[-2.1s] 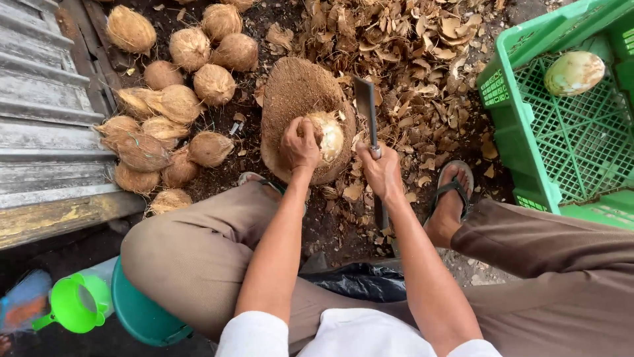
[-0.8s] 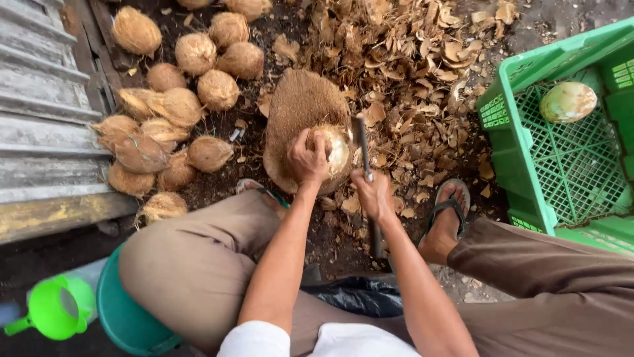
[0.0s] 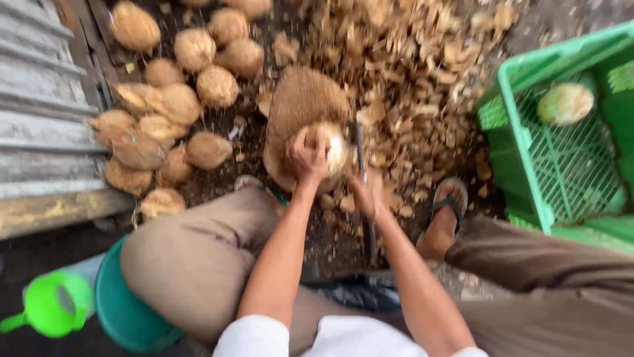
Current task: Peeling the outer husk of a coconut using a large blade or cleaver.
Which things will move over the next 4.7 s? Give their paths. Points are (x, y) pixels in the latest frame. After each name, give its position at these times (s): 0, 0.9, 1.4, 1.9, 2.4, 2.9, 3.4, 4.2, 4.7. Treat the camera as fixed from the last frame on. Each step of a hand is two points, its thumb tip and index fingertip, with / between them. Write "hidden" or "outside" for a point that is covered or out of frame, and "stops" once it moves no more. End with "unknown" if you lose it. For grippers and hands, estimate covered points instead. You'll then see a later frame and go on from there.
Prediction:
large dark cleaver: (363, 174) (364, 182) (360, 176) (356, 182) (369, 178) (378, 165) (381, 161) (380, 163) (358, 173)
left hand: (320, 131)/(311, 132) (323, 134)/(311, 136) (320, 136)/(307, 137) (322, 137)/(308, 135) (332, 143)/(304, 132) (318, 123)/(313, 128) (317, 125)/(313, 130) (316, 128)/(313, 134) (311, 128)/(309, 130)
right hand: (351, 178)/(352, 189) (352, 182)/(358, 196) (348, 176)/(354, 192) (341, 190)/(347, 206) (358, 181)/(361, 178) (362, 164)/(366, 179) (361, 164)/(358, 179) (359, 165)/(358, 182) (347, 170)/(348, 189)

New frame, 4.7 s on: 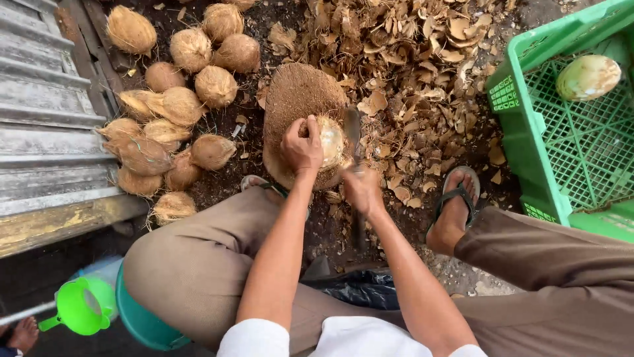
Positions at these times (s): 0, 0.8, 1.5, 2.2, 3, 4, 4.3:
large dark cleaver: (357, 167) (384, 169) (387, 148) (361, 153) (379, 158) (368, 166) (365, 169)
left hand: (307, 121)/(307, 122) (307, 122)/(309, 122) (311, 122)/(318, 124) (315, 123)/(322, 124) stops
right hand: (346, 164)/(347, 183) (373, 167)/(373, 171) (365, 156)/(363, 171) (345, 156)/(354, 178) (357, 154)/(364, 174) (353, 165)/(359, 182) (351, 169)/(351, 179)

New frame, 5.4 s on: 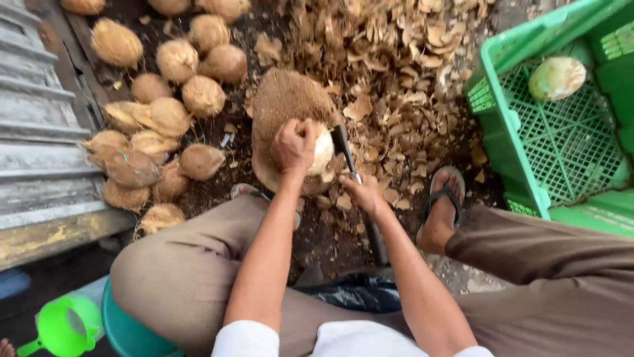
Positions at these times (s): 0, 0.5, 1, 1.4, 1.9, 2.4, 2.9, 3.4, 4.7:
large dark cleaver: (356, 178) (363, 144) (345, 161) (344, 160) (343, 164) (367, 156) (347, 165) (343, 161) (364, 157)
right hand: (339, 173)/(347, 181) (345, 146)/(349, 165) (333, 160)/(335, 177) (328, 163)/(335, 178) (328, 168)/(333, 178) (351, 152)/(358, 167) (335, 164)/(341, 179) (333, 163)/(339, 179) (347, 152)/(352, 172)

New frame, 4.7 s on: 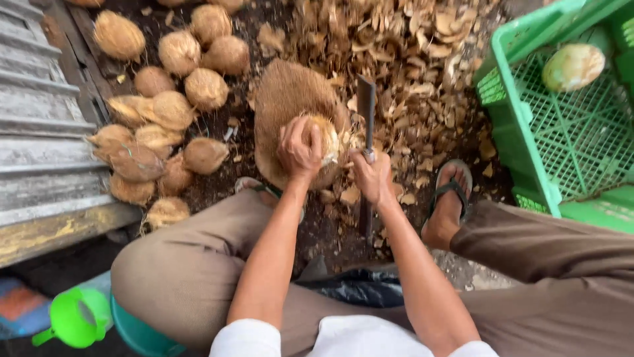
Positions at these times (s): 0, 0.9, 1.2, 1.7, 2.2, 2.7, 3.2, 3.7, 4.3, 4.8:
large dark cleaver: (369, 151) (357, 161) (352, 161) (343, 159) (344, 155) (354, 159) (358, 147) (350, 157) (350, 163) (356, 172)
left hand: (315, 120)/(312, 113) (309, 114)/(306, 112) (309, 115)/(306, 113) (303, 110)/(302, 113) (311, 113)/(305, 115) (315, 114)/(309, 115) (306, 111)/(300, 114) (311, 113)/(303, 115) (318, 115)/(306, 117) (304, 113)/(299, 112)
right hand: (351, 146)/(356, 167) (340, 158)/(349, 173) (340, 165)/(341, 174) (337, 157)/(340, 174) (337, 157)/(342, 173) (339, 163)/(346, 175) (342, 148)/(346, 167) (338, 157)/(344, 176) (339, 163)/(341, 176) (341, 174)/(344, 185)

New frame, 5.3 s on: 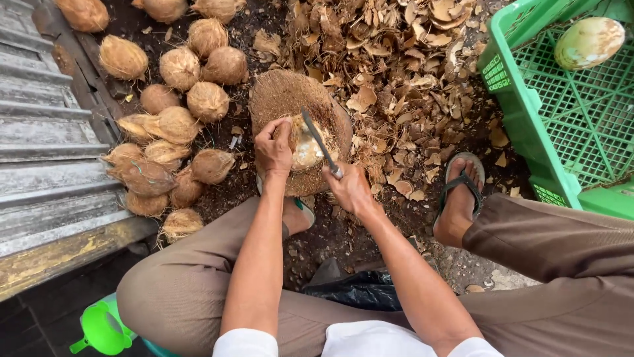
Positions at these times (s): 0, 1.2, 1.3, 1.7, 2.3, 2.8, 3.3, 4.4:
partly peeled coconut: (299, 144) (305, 143) (306, 143) (302, 145) (308, 147) (311, 142) stops
large dark cleaver: (334, 169) (360, 149) (346, 164) (338, 169) (364, 163) (364, 155) (350, 159) (356, 155)
left hand: (288, 120)/(290, 118) (300, 127)/(297, 127) (303, 126)/(299, 127) (299, 127)/(291, 125) (319, 132)/(300, 128) (303, 121)/(298, 118) (308, 125)/(304, 118) (309, 128)/(302, 118)
right hand: (327, 168)/(333, 183) (340, 152)/(344, 171) (334, 161)/(339, 178) (326, 172)/(329, 186) (353, 161)/(355, 170) (347, 153)/(353, 169) (340, 157)/(347, 176) (341, 155)/(342, 179)

